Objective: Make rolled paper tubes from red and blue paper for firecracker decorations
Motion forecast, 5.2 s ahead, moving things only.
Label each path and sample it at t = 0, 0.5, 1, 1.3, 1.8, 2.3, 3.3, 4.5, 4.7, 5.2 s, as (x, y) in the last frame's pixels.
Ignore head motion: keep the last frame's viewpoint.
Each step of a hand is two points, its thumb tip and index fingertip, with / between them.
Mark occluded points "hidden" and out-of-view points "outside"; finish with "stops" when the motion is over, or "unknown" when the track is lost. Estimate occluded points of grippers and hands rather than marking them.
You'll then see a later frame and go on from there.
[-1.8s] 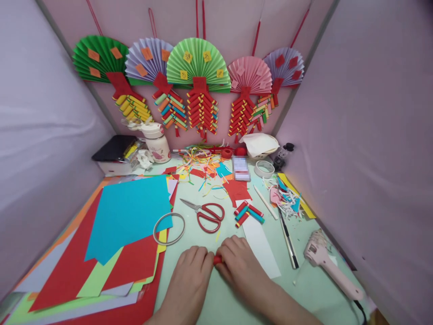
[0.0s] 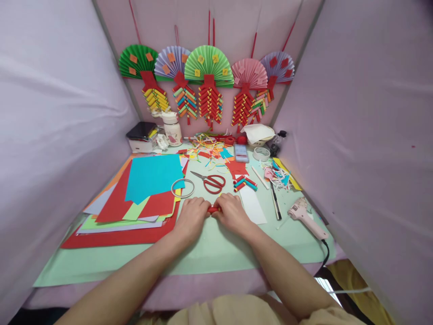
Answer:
red paper tube with yellow bands: (212, 209) (213, 211) (213, 212) (211, 212) (214, 210) (211, 205) (205, 193) (203, 194) (202, 194) (207, 206)
left hand: (209, 210)/(210, 210) (208, 210)/(208, 211) (208, 211)/(208, 213) (209, 211)/(207, 214) (206, 210)/(207, 213) (206, 212)/(207, 209) (207, 192)/(210, 184) (204, 189)/(203, 179) (202, 188)/(206, 187) (212, 200)/(215, 199)
right hand: (214, 212)/(217, 210) (214, 214)/(216, 211) (215, 211)/(217, 211) (214, 212)/(217, 213) (212, 207)/(218, 212) (215, 207)/(213, 210) (206, 195)/(206, 200) (207, 199)/(207, 200) (208, 197)/(207, 202) (204, 222)/(210, 180)

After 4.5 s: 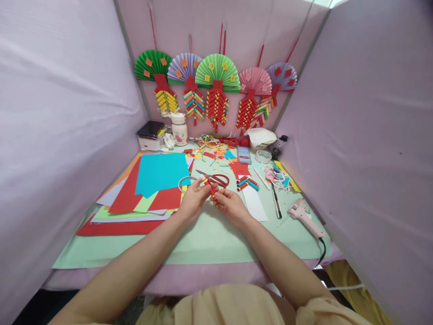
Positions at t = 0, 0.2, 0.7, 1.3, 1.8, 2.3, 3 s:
red paper tube with yellow bands: (210, 190) (210, 189) (214, 200) (214, 203) (214, 210) (208, 190) (205, 191)
left hand: (213, 185)/(210, 176) (211, 183)/(213, 183) (219, 195)/(221, 195) (219, 196)/(222, 197) (213, 202)/(217, 207) (206, 184)/(205, 185) (208, 184)/(208, 185)
right hand: (215, 193)/(214, 196) (216, 192)/(213, 197) (211, 215)/(218, 177) (212, 216)/(217, 179) (213, 231)/(218, 181) (212, 199)/(216, 196) (212, 204)/(221, 204)

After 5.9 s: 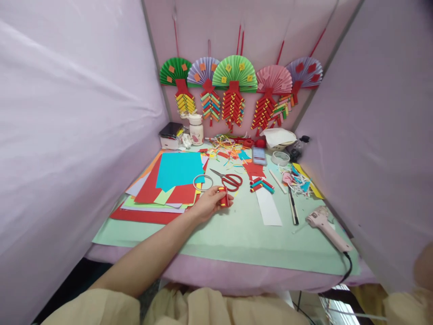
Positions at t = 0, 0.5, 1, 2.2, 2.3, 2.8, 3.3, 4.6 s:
red paper tube with yellow bands: (223, 197) (222, 197) (223, 196) (220, 188) (220, 187) (221, 189) (219, 188) (216, 188)

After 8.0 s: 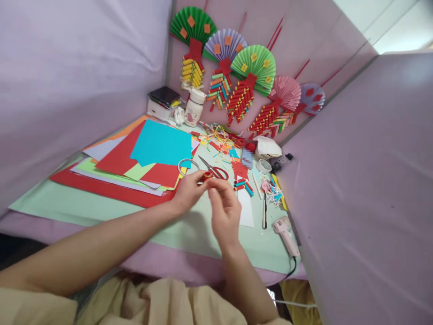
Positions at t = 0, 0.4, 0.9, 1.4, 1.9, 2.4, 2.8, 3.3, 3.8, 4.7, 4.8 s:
red paper tube with yellow bands: (208, 177) (209, 178) (211, 179) (213, 183) (210, 179) (208, 178) (211, 193) (212, 194) (213, 193) stops
right hand: (212, 195)/(206, 187) (219, 190)/(215, 180) (219, 190)/(215, 180) (222, 189)/(214, 183) (217, 191)/(216, 180) (214, 192)/(215, 183) (204, 209)/(223, 173) (206, 205)/(223, 175) (209, 204)/(222, 174) (210, 208)/(224, 177) (210, 209)/(225, 177)

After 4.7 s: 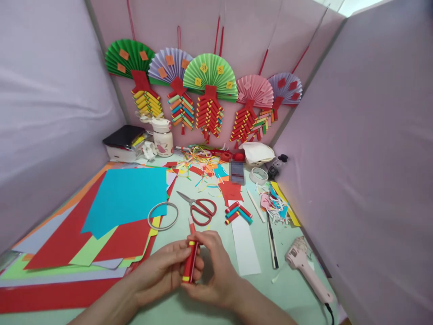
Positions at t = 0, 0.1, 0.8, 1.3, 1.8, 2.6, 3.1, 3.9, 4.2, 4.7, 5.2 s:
red paper tube with yellow bands: (189, 261) (190, 262) (188, 267) (192, 262) (193, 262) (189, 258) (191, 255) (193, 251) stops
left hand: (193, 249)/(196, 252) (193, 249)/(196, 254) (192, 253)/(195, 260) (194, 257)/(201, 246) (197, 261)/(202, 250) (198, 254)/(199, 248) (198, 256)/(201, 248) (196, 258)/(200, 253) stops
right hand: (187, 286)/(194, 238) (187, 288)/(194, 239) (188, 293)/(194, 242) (189, 285)/(197, 239) (187, 285)/(196, 237) (196, 263)/(200, 240) (201, 251)/(198, 247) stops

